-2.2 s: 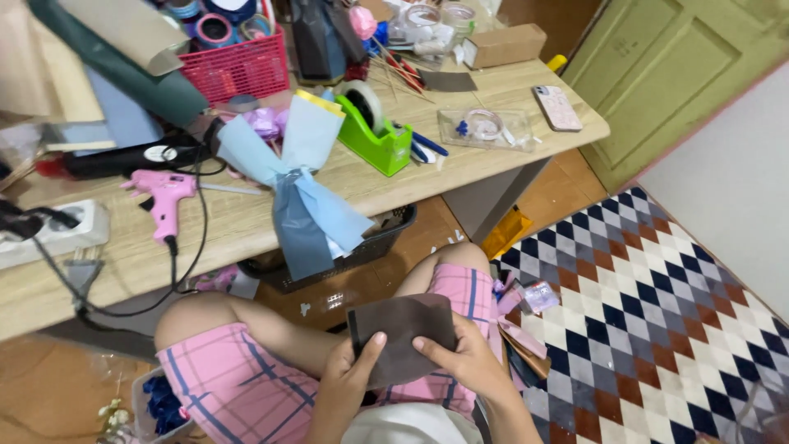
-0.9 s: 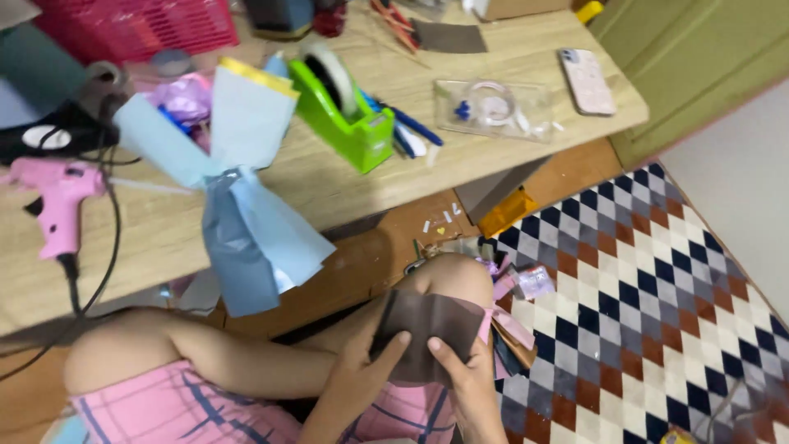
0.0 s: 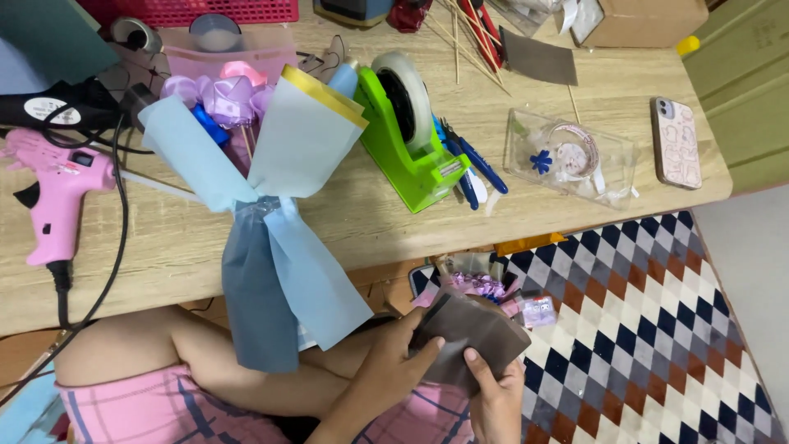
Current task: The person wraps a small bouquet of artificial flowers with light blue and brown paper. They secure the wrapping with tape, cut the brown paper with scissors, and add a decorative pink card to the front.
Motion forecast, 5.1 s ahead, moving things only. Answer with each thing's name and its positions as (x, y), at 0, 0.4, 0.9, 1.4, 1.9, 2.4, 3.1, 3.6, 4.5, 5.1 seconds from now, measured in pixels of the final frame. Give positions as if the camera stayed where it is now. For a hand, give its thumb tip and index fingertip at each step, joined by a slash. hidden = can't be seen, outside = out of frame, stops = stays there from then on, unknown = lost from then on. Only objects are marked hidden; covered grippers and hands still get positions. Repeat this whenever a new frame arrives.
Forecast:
brown wrapping paper sheet: (470, 337) (474, 328) (471, 320) (470, 327) (461, 325) (431, 298) (428, 296) (429, 294) (468, 302) (474, 315)
blue and white utility knife: (471, 180) (471, 180) (471, 180) (471, 180) (471, 180) (471, 180) (463, 172) (480, 204) (517, 397) (506, 383)
blue-handled cutting pliers: (473, 164) (473, 164) (473, 164) (473, 164) (473, 164) (473, 164) (474, 134) stops
left hand: (440, 338)/(433, 311) (437, 326)/(448, 307) (420, 312)/(432, 314) (432, 309)/(428, 331) (442, 321)/(411, 338) (409, 291)/(418, 282) (408, 298)/(398, 285) (410, 298)/(407, 289) (450, 314)/(451, 333) (462, 328)/(458, 334)
right hand: (469, 347)/(476, 328) (475, 336)/(480, 318) (473, 329)/(488, 315) (472, 339)/(486, 318) (465, 337)/(471, 324) (500, 292)/(490, 278) (460, 194)/(470, 174) (479, 227)/(498, 188) (512, 378)/(509, 366) (494, 379)/(497, 389)

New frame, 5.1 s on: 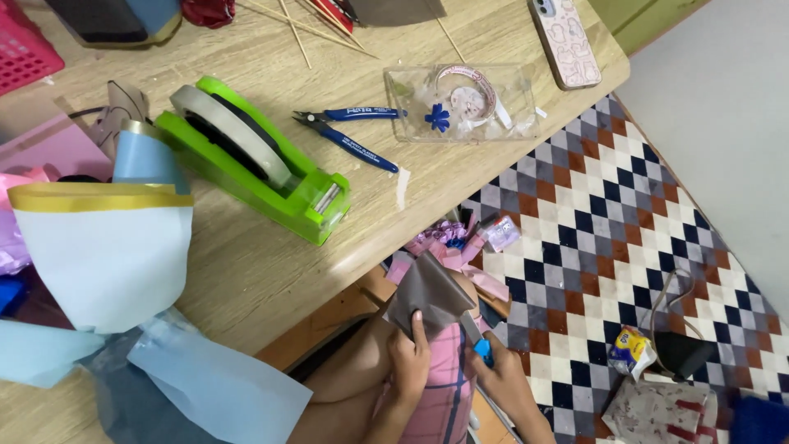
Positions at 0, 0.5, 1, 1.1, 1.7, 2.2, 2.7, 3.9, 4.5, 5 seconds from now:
brown wrapping paper sheet: (428, 297) (440, 302) (444, 304) (445, 304) (443, 308) (445, 309) (445, 308) (460, 328) outside outside
blue and white utility knife: (481, 349) (479, 332) (487, 340) (490, 343) (484, 331) (484, 326) (481, 318) (509, 292) (301, 287) (301, 287)
left hand: (420, 318)/(421, 321) (423, 320)/(417, 324) (413, 331)/(416, 310) (414, 330)/(417, 310) (408, 339)/(415, 311) (414, 336)/(416, 311) (411, 338)/(414, 310) (441, 328)/(433, 334) outside outside
right hand: (469, 351)/(474, 357) (464, 334)/(472, 343) (474, 344)/(484, 340) (477, 346)/(487, 336) (471, 337)/(485, 342) (470, 333)/(484, 336) (467, 324)/(471, 290) (506, 259)/(506, 254) (337, 165)/(333, 159) (237, 429)/(237, 378)

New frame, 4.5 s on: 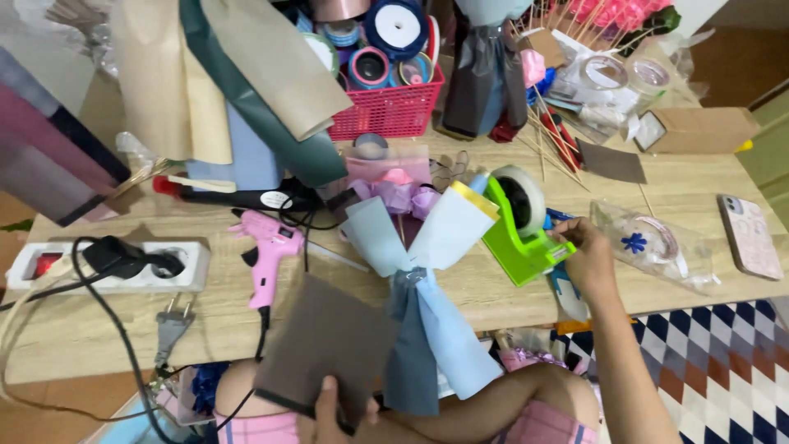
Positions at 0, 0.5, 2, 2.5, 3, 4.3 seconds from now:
brown wrapping paper sheet: (327, 349) (380, 332) (420, 331) (433, 370) (453, 364) (483, 377)
left hand: (341, 378)/(335, 394) (384, 360)/(379, 352) (419, 375)/(416, 351) (409, 358)/(420, 354) (440, 366)/(429, 378) (437, 372)/(454, 341)
right hand: (553, 238)/(553, 233) (505, 331)/(492, 313) (467, 353)/(467, 320) (475, 350)/(499, 334) (466, 389)/(513, 322) (466, 379)/(456, 358)

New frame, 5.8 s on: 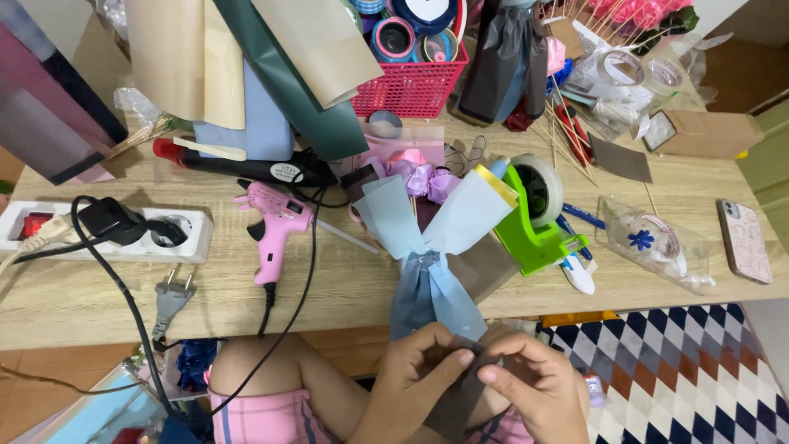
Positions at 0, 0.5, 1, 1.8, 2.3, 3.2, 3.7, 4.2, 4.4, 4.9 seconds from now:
brown wrapping paper sheet: (461, 392) (426, 389) (424, 342) (425, 300) (428, 285) (432, 278) (429, 267) stops
strip of clear tape: hidden hidden hidden hidden hidden (566, 230) (624, 273) (601, 293) (574, 277) (596, 264)
left hand: (469, 350)/(461, 367) (434, 343)/(420, 363) (424, 334)/(413, 298) (453, 323)/(420, 273) (455, 329)/(430, 271) (459, 323)/(428, 277) stops
right hand: (481, 367)/(486, 361) (444, 343)/(453, 336) (444, 306)/(446, 302) (426, 265)/(430, 263) (434, 267)/(429, 265) (569, 222)/(580, 208) (623, 272)/(638, 262) (604, 296)/(612, 289) (577, 281)/(579, 283) (603, 265)/(603, 272)

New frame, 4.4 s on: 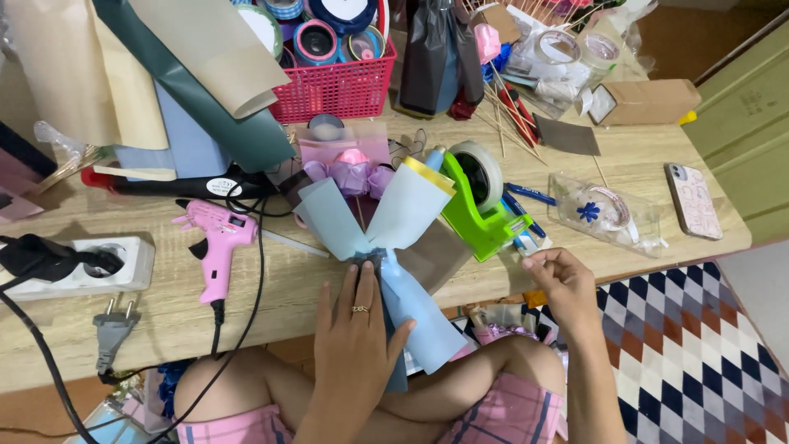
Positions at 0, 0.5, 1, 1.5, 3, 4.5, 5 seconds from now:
strip of clear tape: (525, 257) (544, 241) (523, 216) (517, 214) (355, 263) (375, 257) (385, 256)
right hand: (528, 261)/(531, 262) (551, 241)/(552, 248) (559, 219)/(550, 234) (549, 214)/(544, 226) (362, 262)/(377, 263) (388, 262)/(411, 244) (400, 255)/(408, 266)

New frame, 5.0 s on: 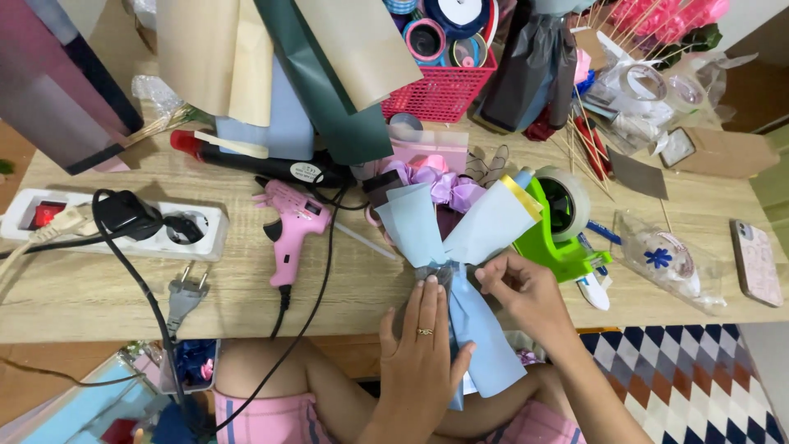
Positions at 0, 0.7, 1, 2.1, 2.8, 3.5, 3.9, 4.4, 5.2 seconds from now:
brown wrapping paper sheet: (441, 279) (443, 281) (443, 283) (450, 307) (448, 312) (436, 318) (435, 329) stops
strip of clear tape: (460, 270) (462, 274) (456, 273) (442, 278) (438, 279) (436, 279) (435, 280) (435, 280) (445, 275)
left hand: (474, 339)/(440, 289) (473, 341)/(439, 291) (474, 343)/(440, 291) (472, 344)/(442, 291) (469, 335)/(434, 287) (447, 324)/(424, 281) (424, 309)/(418, 278) (415, 292)/(427, 278) (346, 342)/(383, 323)
right hand: (478, 272)/(483, 284) (485, 272)/(488, 289) (474, 272)/(481, 289) (465, 305)/(448, 283) (469, 303)/(449, 285) (465, 306)/(445, 284) (465, 305)/(446, 284) (467, 305)/(447, 285) (526, 313)/(518, 285)

